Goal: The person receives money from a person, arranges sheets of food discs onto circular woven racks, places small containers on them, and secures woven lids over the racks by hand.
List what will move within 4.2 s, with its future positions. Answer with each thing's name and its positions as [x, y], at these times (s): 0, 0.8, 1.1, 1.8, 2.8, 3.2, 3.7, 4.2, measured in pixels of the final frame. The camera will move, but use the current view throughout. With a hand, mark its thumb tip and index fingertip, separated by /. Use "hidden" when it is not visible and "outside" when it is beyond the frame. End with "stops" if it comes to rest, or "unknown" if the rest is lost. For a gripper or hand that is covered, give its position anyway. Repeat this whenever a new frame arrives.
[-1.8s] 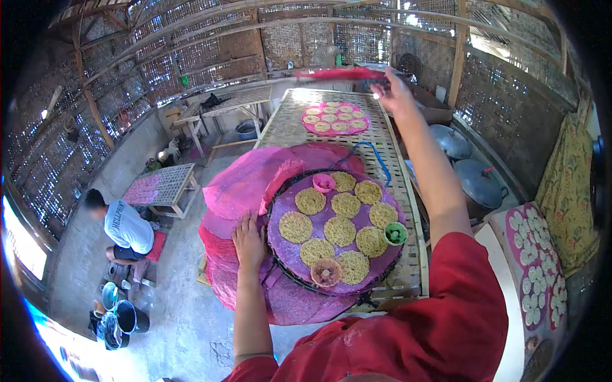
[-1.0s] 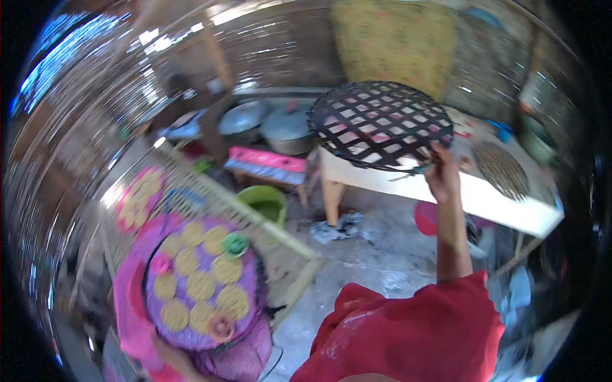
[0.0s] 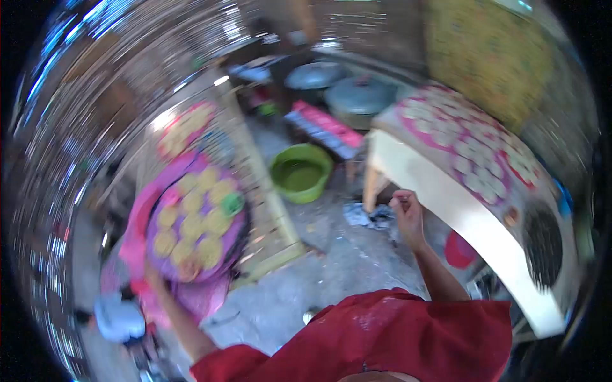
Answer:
small green plastic cup: [232, 203] [204, 183] [169, 194] [191, 269] [360, 299] [434, 295] [434, 295] [448, 290]
small pink plastic cup: [171, 198] [171, 198] hidden hidden hidden [421, 301] [422, 305] hidden
small orange plastic cup: [188, 268] [188, 268] [188, 268] [190, 272] [361, 275] [398, 269] [429, 277] [439, 267]
left hand: [149, 260]/[148, 252] [153, 261]/[143, 254] [153, 261]/[142, 254] [152, 261]/[142, 253] [361, 300]/[351, 267] [395, 262]/[420, 261] [443, 275]/[448, 266] [435, 245]/[444, 248]
right hand: [394, 201]/[395, 195] [181, 192]/[180, 187] [159, 209]/[154, 197] [179, 289]/[159, 274] [370, 272]/[357, 267] [432, 314]/[436, 277] [433, 312]/[432, 284] [452, 297]/[453, 287]

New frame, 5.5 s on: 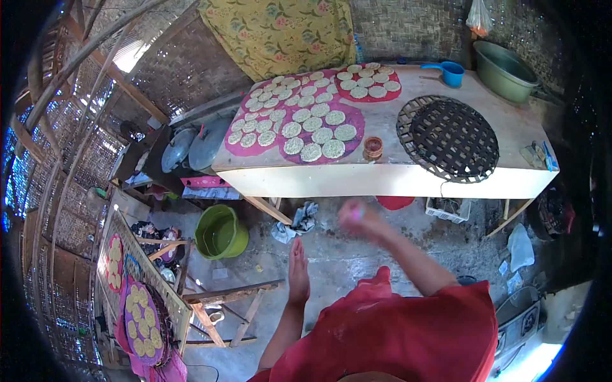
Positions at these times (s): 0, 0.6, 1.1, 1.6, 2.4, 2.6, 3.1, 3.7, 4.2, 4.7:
black woven round rack: hidden hidden hidden hidden [107, 355] [106, 340] [70, 298] [92, 265] [193, 190] [437, 136]
purple mesh sheet of food discs: [142, 323] [142, 323] [142, 323] [142, 323] [151, 308] [144, 292] [84, 241] [117, 264] stops
left hand: [296, 253]/[296, 241] [295, 343]/[296, 342] [311, 374]/[315, 375] [282, 373]/[283, 372] outside outside outside [258, 381]/[263, 380] [247, 356]/[251, 356] [282, 340]/[286, 340]
right hand: [345, 219]/[347, 217] [359, 147]/[358, 134] [329, 143]/[339, 113] [153, 313]/[157, 316] [121, 314]/[127, 313] [105, 294]/[108, 295] [65, 250]/[70, 254] [90, 236]/[96, 239] [236, 201]/[235, 194] [459, 150]/[452, 149]

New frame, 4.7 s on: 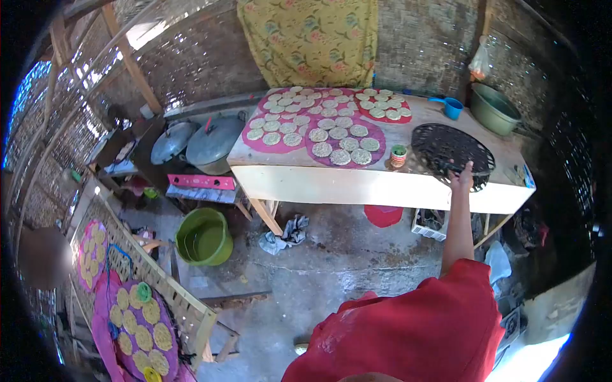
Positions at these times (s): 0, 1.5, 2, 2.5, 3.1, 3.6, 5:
small yellow plastic cup: [152, 375] [120, 337] [100, 329] [113, 290] [206, 273] [289, 248] [415, 160]
small blue plastic cup: [114, 330] [114, 330] [112, 332] hidden hidden [283, 249] hidden
small green plastic cup: [143, 291] [143, 291] [143, 291] [143, 291] [148, 266] [279, 246] hidden
left hand: [294, 348]/[297, 348] outside outside outside outside outside [317, 353]/[318, 353]
right hand: [472, 161]/[464, 162] [124, 354]/[117, 349] [105, 344]/[102, 336] [112, 311]/[107, 300] [139, 269]/[137, 264] [274, 241]/[271, 248] [412, 159]/[420, 141]

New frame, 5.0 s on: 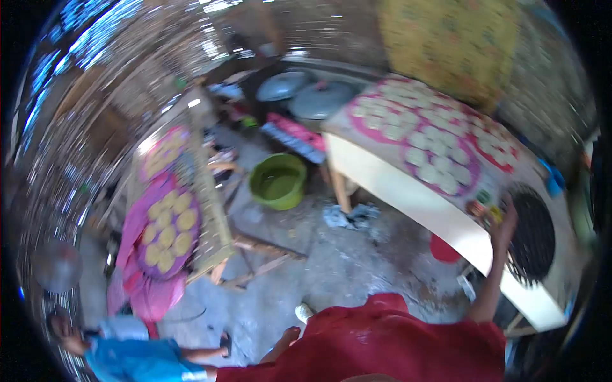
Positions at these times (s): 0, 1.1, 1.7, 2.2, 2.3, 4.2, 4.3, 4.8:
black woven rack with blue rope handle: hidden hidden hidden [127, 253] [127, 253] hidden [562, 221] [581, 244]
purple mesh sheet of food discs: [168, 232] [168, 232] [167, 239] [152, 224] [158, 210] [156, 163] [156, 163] hidden
left hand: [298, 331]/[299, 332] [90, 326]/[87, 328] [133, 252]/[131, 250] [118, 229]/[117, 228] [115, 209]/[116, 205] unknown
right hand: [489, 214]/[505, 201] [184, 207]/[190, 201] [186, 207]/[189, 203] [154, 173]/[157, 174] [152, 154]/[155, 154] unknown

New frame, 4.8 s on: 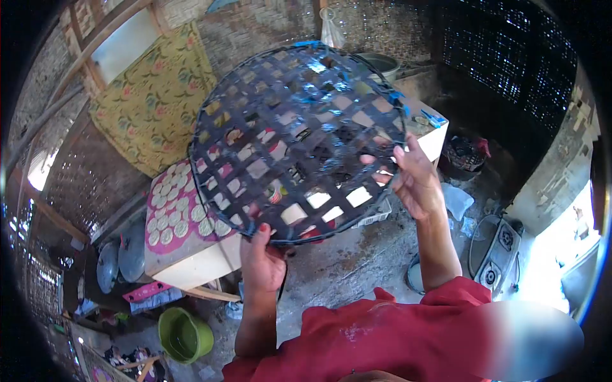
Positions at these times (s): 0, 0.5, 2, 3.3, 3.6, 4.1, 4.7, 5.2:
black woven round rack: hidden [338, 153] [412, 113] stops
black woven rack with blue rope handle: [297, 143] [164, 124] [335, 141] [333, 145] stops
light brown woven round rack: hidden [322, 161] [401, 122] stops
left hand: [259, 226]/[262, 204] [144, 205]/[148, 197] [332, 152]/[335, 152] [380, 233]/[376, 233] [370, 246]/[365, 249] [370, 259]/[364, 256] [365, 221]/[359, 222] [367, 238]/[358, 236]
right hand: [405, 144]/[391, 132] [367, 163]/[365, 170] [437, 126]/[431, 133] [382, 263]/[382, 271] [380, 233]/[375, 231] [374, 276]/[373, 280] [363, 243]/[361, 244] [369, 247]/[371, 248]

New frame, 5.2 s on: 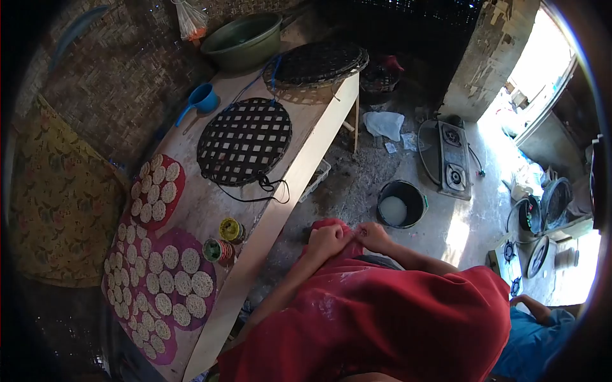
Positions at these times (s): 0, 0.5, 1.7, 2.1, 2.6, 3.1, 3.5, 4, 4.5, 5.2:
folded pink banknotes: hidden hidden hidden hidden hidden hidden [359, 234] [333, 203] [319, 220] [271, 225]
left hand: [349, 236]/[339, 238] [341, 235]/[337, 240] [317, 248]/[316, 255] [312, 249]/[312, 253] [312, 248]/[314, 245] [320, 255]/[318, 258] [311, 251]/[309, 255] [313, 225]/[312, 219] [309, 228]/[306, 220] [269, 223]/[269, 217]
right hand: [355, 240]/[357, 239] [353, 237]/[355, 236] [311, 258]/[305, 259] [310, 262]/[304, 264] [304, 257]/[298, 259] [325, 263]/[320, 265] [363, 234]/[356, 233] [335, 192]/[324, 203] [321, 203]/[310, 215] [351, 226]/[352, 226]

